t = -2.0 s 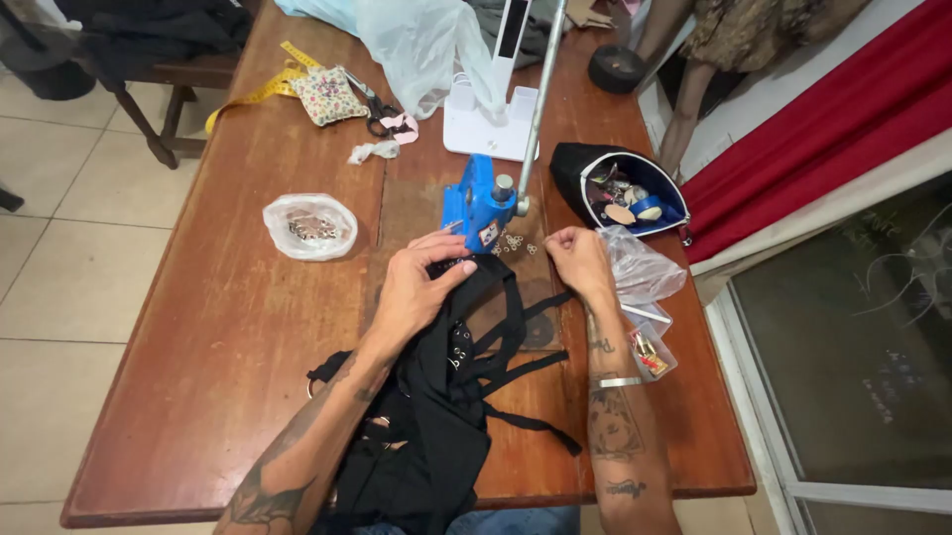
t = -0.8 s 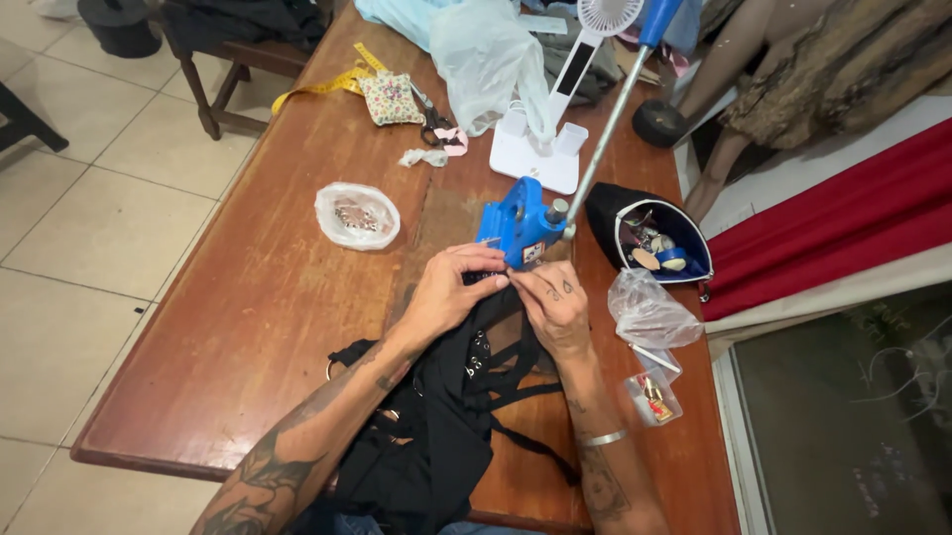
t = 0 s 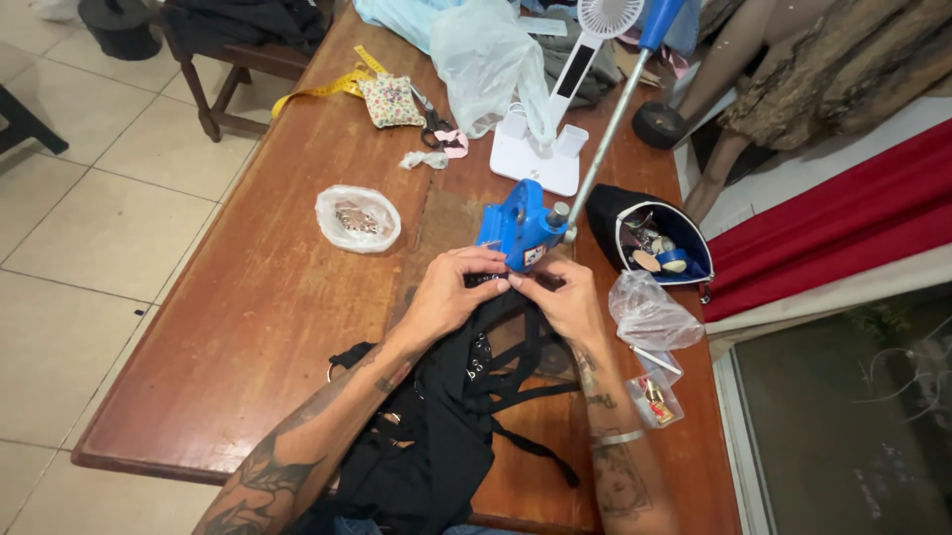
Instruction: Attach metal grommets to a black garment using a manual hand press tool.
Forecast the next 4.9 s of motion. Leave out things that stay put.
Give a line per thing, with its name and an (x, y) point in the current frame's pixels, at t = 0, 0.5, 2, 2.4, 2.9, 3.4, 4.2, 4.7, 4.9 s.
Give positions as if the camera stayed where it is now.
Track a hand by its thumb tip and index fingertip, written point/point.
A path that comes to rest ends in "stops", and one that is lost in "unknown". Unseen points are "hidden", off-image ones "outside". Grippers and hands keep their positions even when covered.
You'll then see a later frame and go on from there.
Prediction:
blue hand press's metal lever: (614, 117) (614, 117) (614, 117) (628, 123) (570, 360) (649, 199) (614, 121) stops
left hand: (507, 284)/(508, 268) (506, 272)/(512, 265) (504, 282)/(512, 268) (508, 285)/(512, 270) (506, 286)/(509, 274) (503, 283)/(507, 269) (492, 260)/(479, 272) (488, 277)/(479, 282) (491, 319)/(475, 310)
right hand: (509, 277)/(524, 278) (513, 280)/(518, 278) (540, 269)/(552, 258) outside (576, 453)/(548, 470) (745, 150)/(731, 148) (519, 276)/(512, 275) (511, 291)/(515, 287) (500, 325)/(504, 315)

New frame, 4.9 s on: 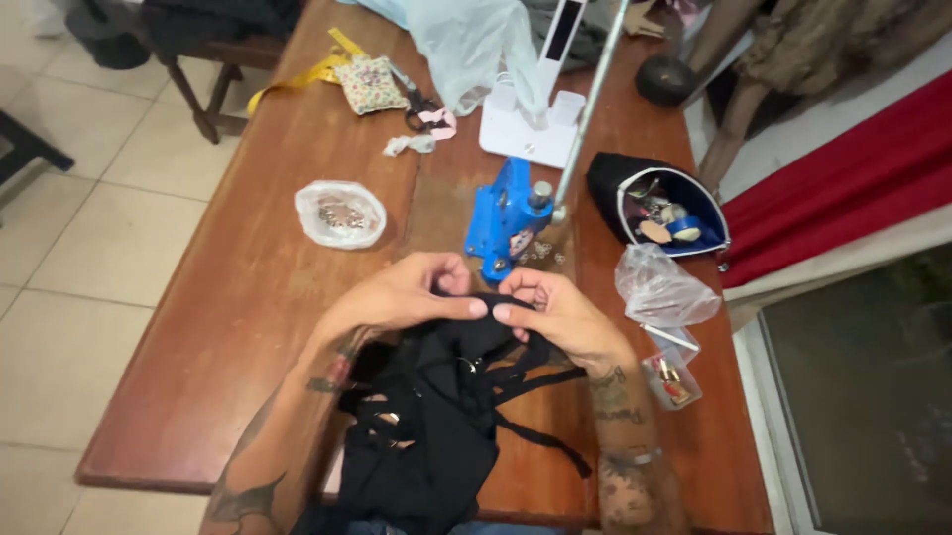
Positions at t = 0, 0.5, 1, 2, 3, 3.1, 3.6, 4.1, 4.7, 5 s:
black garment with straps: (431, 406) (422, 424) (429, 434) (429, 434) (421, 434) (422, 435) (424, 422) stops
small metal grommet: hidden hidden hidden hidden hidden hidden (487, 295) (502, 268) stops
left hand: (481, 310)/(465, 301) (477, 369)/(460, 338) (489, 373)/(469, 324) (478, 376)/(461, 312) (463, 382)/(449, 318) (470, 379)/(457, 319) (470, 377)/(465, 351) (471, 374)/(466, 351) (473, 356)/(475, 342) (487, 332)/(481, 333)
right hand: (491, 316)/(496, 304) (352, 227)/(341, 217) (339, 215)/(336, 208) (324, 221)/(317, 195) (333, 210)/(333, 207) (328, 210)/(324, 206) (492, 302)/(499, 272) (504, 266)/(510, 258) (537, 283)/(535, 276) (505, 319)/(499, 315)

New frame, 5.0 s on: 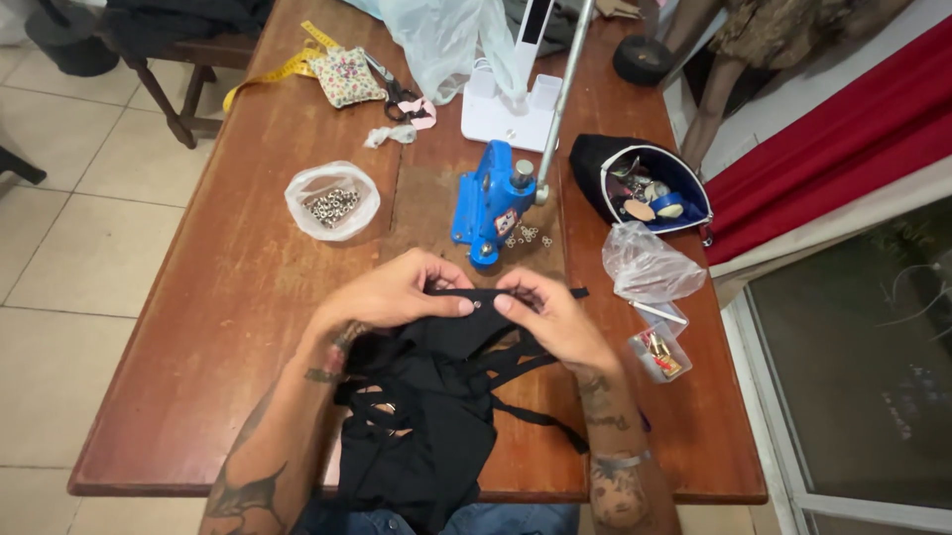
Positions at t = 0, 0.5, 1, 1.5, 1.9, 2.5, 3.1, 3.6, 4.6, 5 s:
black garment with straps: (421, 404) (422, 395) (426, 384) (424, 386) (425, 386) (424, 389) stops
small metal washer: hidden hidden hidden hidden hidden hidden (560, 239) (536, 231) (486, 243) (484, 273)
left hand: (476, 311)/(471, 313) (480, 274)/(476, 277) (470, 232)/(465, 243) (475, 239)/(463, 251) (483, 249)/(487, 237) (479, 254)/(479, 240) (481, 256)/(480, 244) (480, 255)/(480, 241) (478, 255)/(483, 240) (481, 255)/(488, 241)
right hand: (494, 299)/(488, 295) (495, 267)/(492, 268) (492, 238)/(498, 238) (493, 243)/(503, 245) (491, 243)/(503, 244) (573, 237)/(582, 229) (560, 238)/(559, 235) (543, 233)/(542, 230) (487, 247)/(501, 248) (487, 249)/(500, 243)

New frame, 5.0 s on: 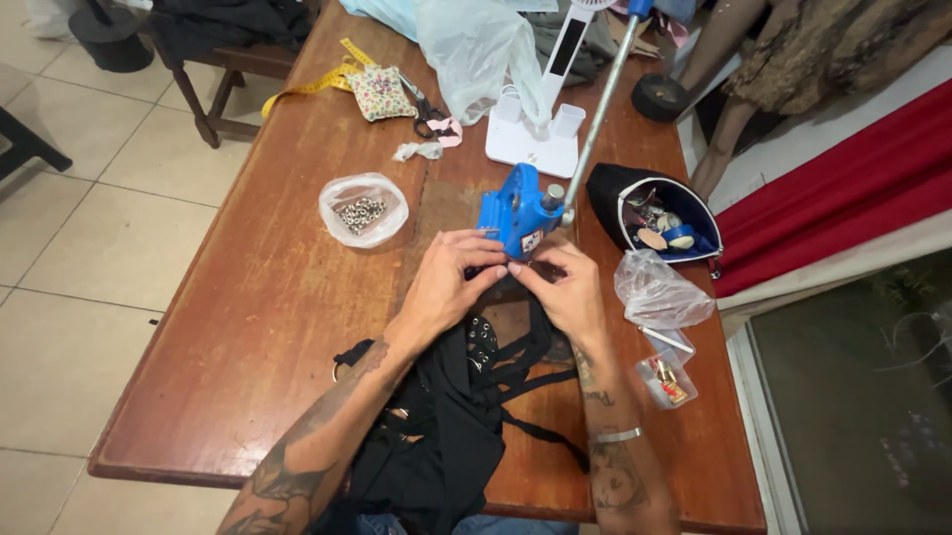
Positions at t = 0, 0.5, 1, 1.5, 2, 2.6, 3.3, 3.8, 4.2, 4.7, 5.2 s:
small metal washer: (507, 289) (503, 326) (500, 332) (503, 348) (522, 268) (510, 263) hidden hidden hidden hidden hidden
right hand: (512, 267)/(524, 261) (505, 339)/(504, 332) (503, 345)/(502, 336) (509, 357)/(505, 347) (529, 278)/(530, 271) (513, 262)/(514, 261) (510, 266)/(521, 259) (507, 267)/(524, 262) (510, 273)/(521, 267) (509, 267)/(523, 260) (507, 265)/(526, 267)

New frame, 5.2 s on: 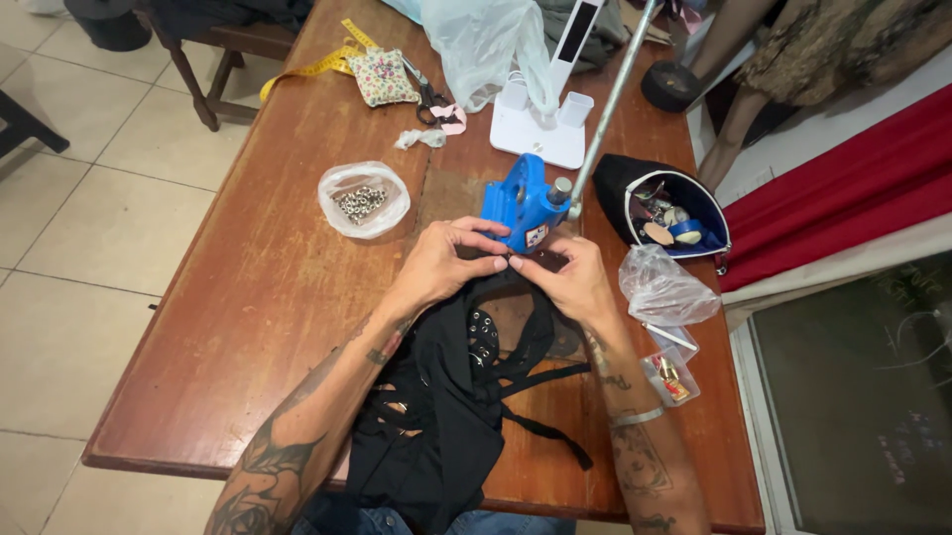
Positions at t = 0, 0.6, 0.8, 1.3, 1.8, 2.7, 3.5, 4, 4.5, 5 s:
blue hand press's metal lever: (620, 79) (620, 79) (620, 79) (620, 79) (620, 79) (620, 79) (620, 79) (572, 334) (660, 192) (618, 86)
left hand: (506, 267)/(510, 249) (506, 268)/(510, 249) (507, 267)/(510, 249) (507, 267)/(510, 249) (507, 267)/(510, 249) (507, 268)/(510, 250) (508, 266)/(509, 255) (504, 266)/(508, 254) (503, 270)/(506, 257) (481, 245)/(484, 235)
right hand: (507, 261)/(526, 263) (511, 263)/(529, 261) (511, 264)/(528, 258) (516, 266)/(530, 256) (517, 265)/(528, 262) (508, 262)/(522, 255) (754, 21)/(702, 3) (555, 368)/(589, 423) (791, 115)/(726, 171) (592, 196)/(573, 206)

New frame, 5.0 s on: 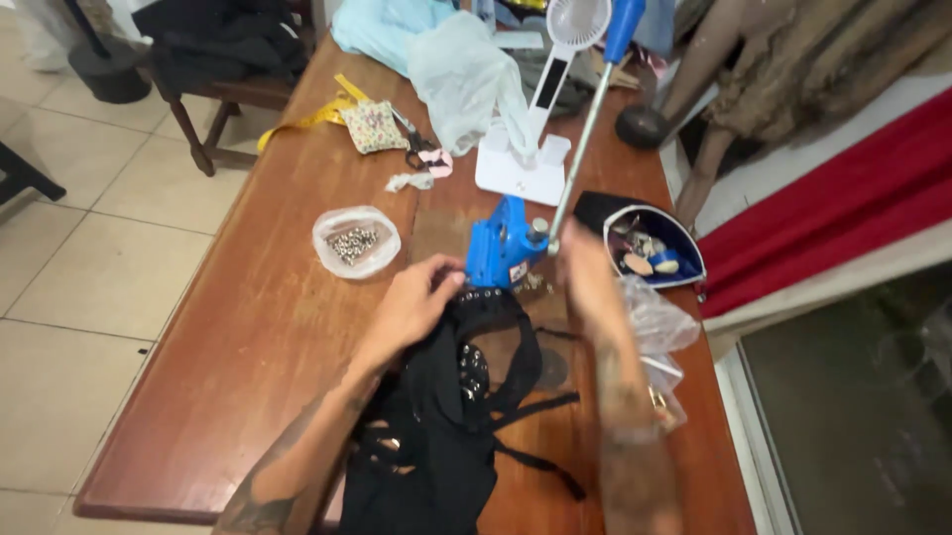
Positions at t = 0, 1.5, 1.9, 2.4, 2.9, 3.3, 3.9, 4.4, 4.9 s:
black garment with straps: (430, 419) (432, 435) (437, 453) (420, 449) (421, 459) (420, 460) (423, 451) stops
small metal grommet: (495, 293) (490, 335) hidden hidden hidden hidden hidden hidden hidden
small metal grommet: hidden hidden hidden hidden hidden hidden (505, 307) (529, 302) (534, 305)
left hand: (467, 275)/(470, 265) (482, 320)/(476, 323) (508, 359)/(499, 361) (486, 375)/(480, 379) (484, 363)/(475, 363) (486, 365)/(473, 362) (492, 381)/(485, 375) stops
right hand: (570, 225)/(553, 236) (512, 360)/(530, 348) (535, 391)/(543, 388) (470, 341)/(471, 327) (341, 232)/(338, 234) (335, 228)/(326, 226) (503, 312)/(511, 305) (533, 304)/(529, 301) (534, 308)/(540, 306)

